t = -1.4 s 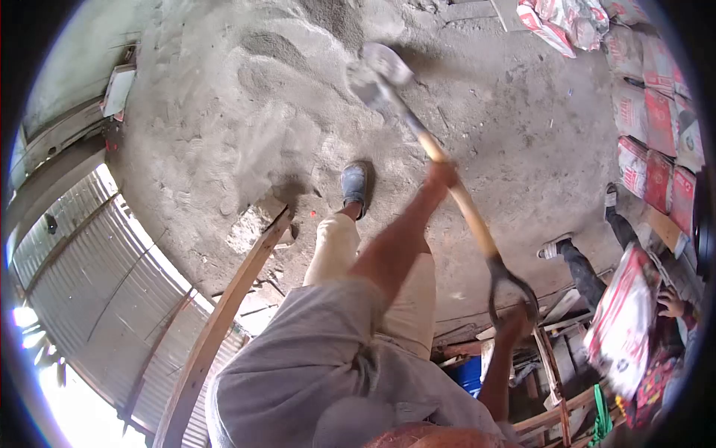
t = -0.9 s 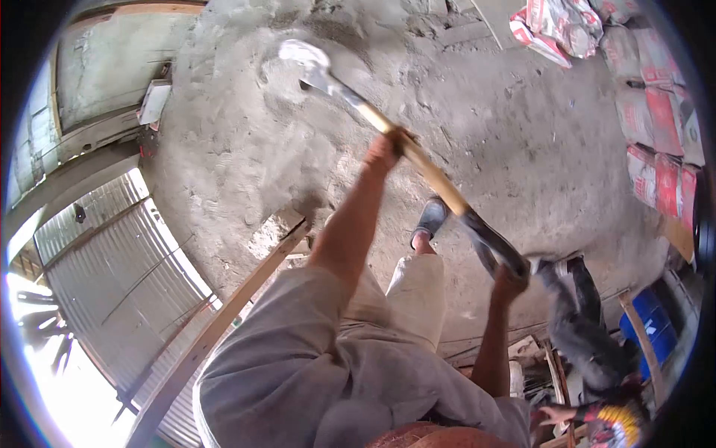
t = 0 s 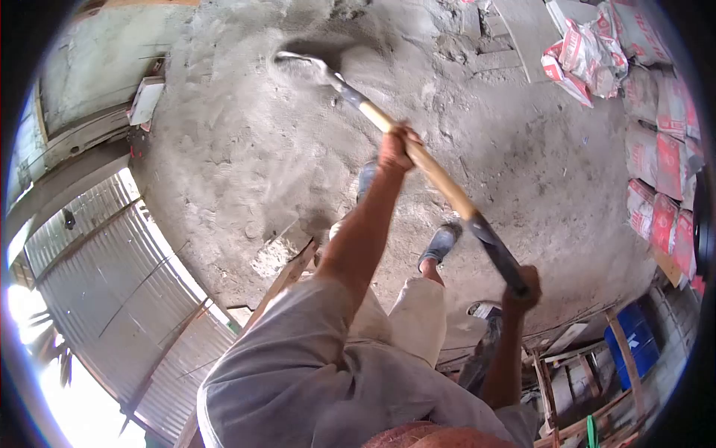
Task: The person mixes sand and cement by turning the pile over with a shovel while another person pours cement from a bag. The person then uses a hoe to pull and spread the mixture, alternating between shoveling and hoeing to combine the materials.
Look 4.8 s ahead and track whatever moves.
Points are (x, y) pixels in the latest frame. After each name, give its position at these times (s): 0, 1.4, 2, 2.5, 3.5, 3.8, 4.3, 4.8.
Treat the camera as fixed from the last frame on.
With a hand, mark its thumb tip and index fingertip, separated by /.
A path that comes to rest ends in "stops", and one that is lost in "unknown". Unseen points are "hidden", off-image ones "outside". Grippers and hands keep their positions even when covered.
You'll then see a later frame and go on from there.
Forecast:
shovel with wooden shaft and black D-grip: (407, 143) (436, 77) (398, 84) (389, 53) (138, 81) (96, 103) (90, 105) (68, 123)
left hand: (407, 120)/(407, 121) (437, 59)/(441, 61) (403, 65)/(404, 70) (378, 37)/(390, 35) (229, 111)/(247, 114) (233, 274)/(239, 273) (205, 245)/(212, 242) (166, 266)/(170, 269)
right hand: (509, 270)/(518, 268) (522, 172)/(520, 183) (519, 217)/(522, 218) (461, 135)/(470, 138) (149, 100)/(145, 71) (66, 78)/(76, 47) unknown

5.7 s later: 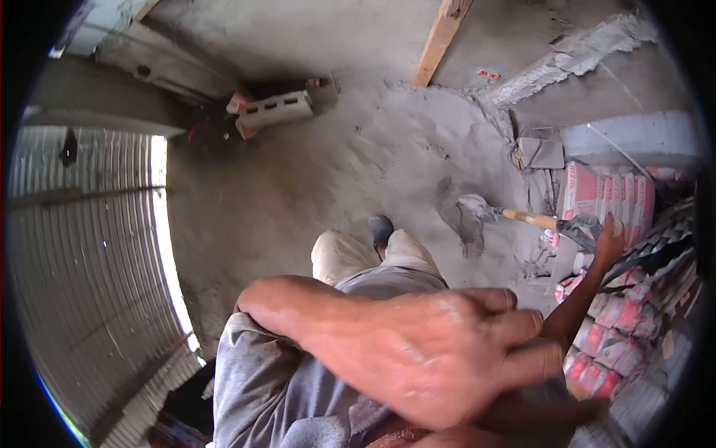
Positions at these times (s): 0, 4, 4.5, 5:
shovel with wooden shaft and black D-grip: (530, 220) hidden hidden (267, 317)

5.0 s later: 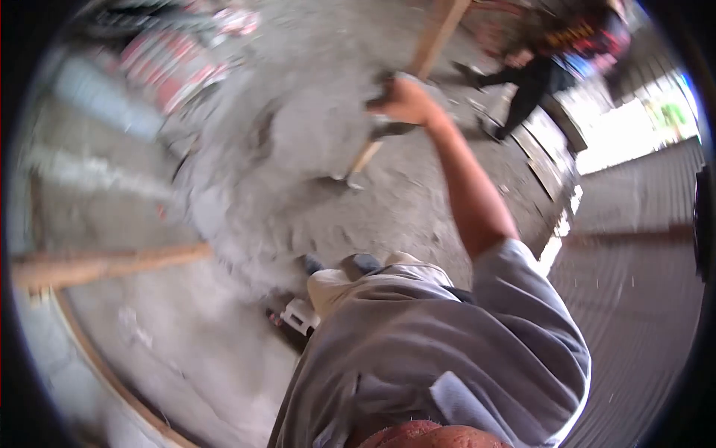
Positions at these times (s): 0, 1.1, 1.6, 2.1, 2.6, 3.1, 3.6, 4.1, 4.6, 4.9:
shovel with wooden shaft and black D-grip: (366, 155) (328, 162) (338, 164) (345, 162) (346, 160) (336, 159) (329, 163) (213, 244) (238, 262) (257, 273)
right hand: (374, 106)/(387, 96) (335, 106)/(342, 93) (348, 106)/(360, 93) (357, 108)/(369, 94) (363, 104)/(374, 93) (344, 103)/(354, 91) (328, 112)/(341, 97) (200, 248)/(209, 240) (254, 245)/(266, 254) (270, 252)/(273, 256)

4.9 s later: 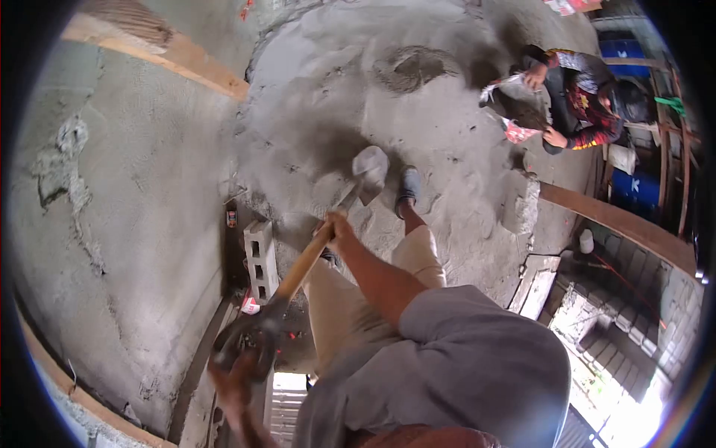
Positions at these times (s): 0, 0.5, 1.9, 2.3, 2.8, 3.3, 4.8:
shovel with wooden shaft and black D-grip: (313, 249) (319, 180) (497, 118) (341, 220) (377, 156) (401, 186) (295, 255)
left hand: (245, 355)/(232, 339) (237, 259)/(236, 260) (454, 187)/(447, 184) (264, 338)/(258, 337) (312, 216)/(308, 219) (333, 273)/(332, 277) (271, 373)/(274, 377)
right hand: (327, 208)/(324, 214) (326, 160)/(326, 162) (500, 98)/(490, 103) (337, 201)/(336, 207) (377, 139)/(378, 143) (402, 164)/(403, 166) (289, 233)/(289, 236)

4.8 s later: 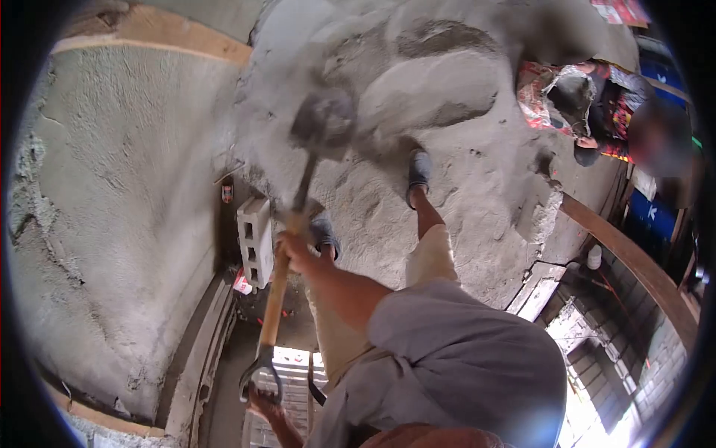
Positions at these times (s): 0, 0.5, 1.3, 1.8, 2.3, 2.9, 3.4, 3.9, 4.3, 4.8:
shovel with wooden shaft and black D-grip: (284, 258) (310, 147) (469, 165) (547, 144) (325, 237) (417, 131) (441, 172) (547, 124) (575, 135) (317, 257)
left hand: (252, 380)/(254, 384) (220, 238)/(221, 247) (353, 274)/(350, 281) (480, 246)/(483, 232) (244, 353)/(243, 352) (345, 199)/(345, 205) (348, 282)/(352, 289) (501, 194)/(490, 191) (528, 230)/(523, 216) (243, 379)/(242, 378)
right hand: (279, 231)/(280, 234) (321, 115)/(320, 120) (479, 127)/(478, 134) (553, 108)/(549, 114) (326, 209)/(326, 215) (420, 105)/(421, 108) (439, 147)/(442, 151) (535, 97)/(531, 102) (572, 108)/(561, 110) (323, 219)/(320, 224)

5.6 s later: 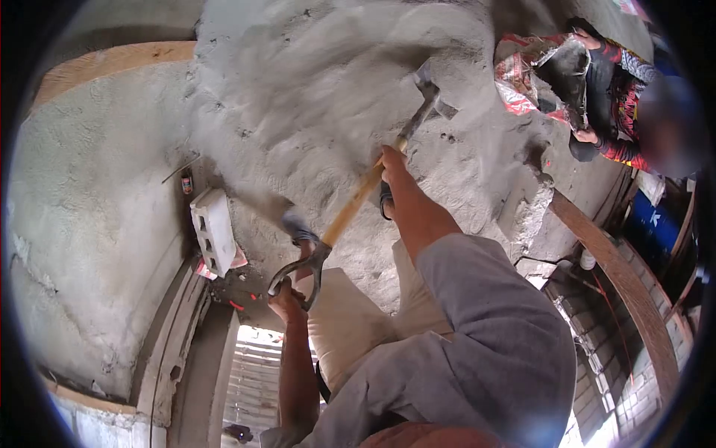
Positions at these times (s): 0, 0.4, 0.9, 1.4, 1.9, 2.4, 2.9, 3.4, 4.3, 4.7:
shovel with wooden shaft and black D-grip: (368, 185) (391, 231) (537, 210) (318, 271) (195, 224) (264, 81) (341, 164) (459, 166) (539, 261) (325, 306)
left hand: (286, 277)/(286, 280) (287, 350)/(291, 355) (403, 371)/(397, 379) (250, 371)/(242, 368) (198, 349)/(206, 349) (153, 179)/(152, 183) (236, 261)/(235, 263) (252, 301)/(244, 297) (298, 442)/(278, 435) (275, 411)/(272, 409)
right hand: (381, 145)/(382, 147) (405, 177)/(405, 183) (557, 119)/(541, 124) (345, 189)/(345, 194) (195, 189)/(198, 192) (290, 51)/(292, 54) (358, 127)/(361, 132) (487, 103)/(482, 111) (574, 155)/(548, 148) (331, 250)/(331, 254)

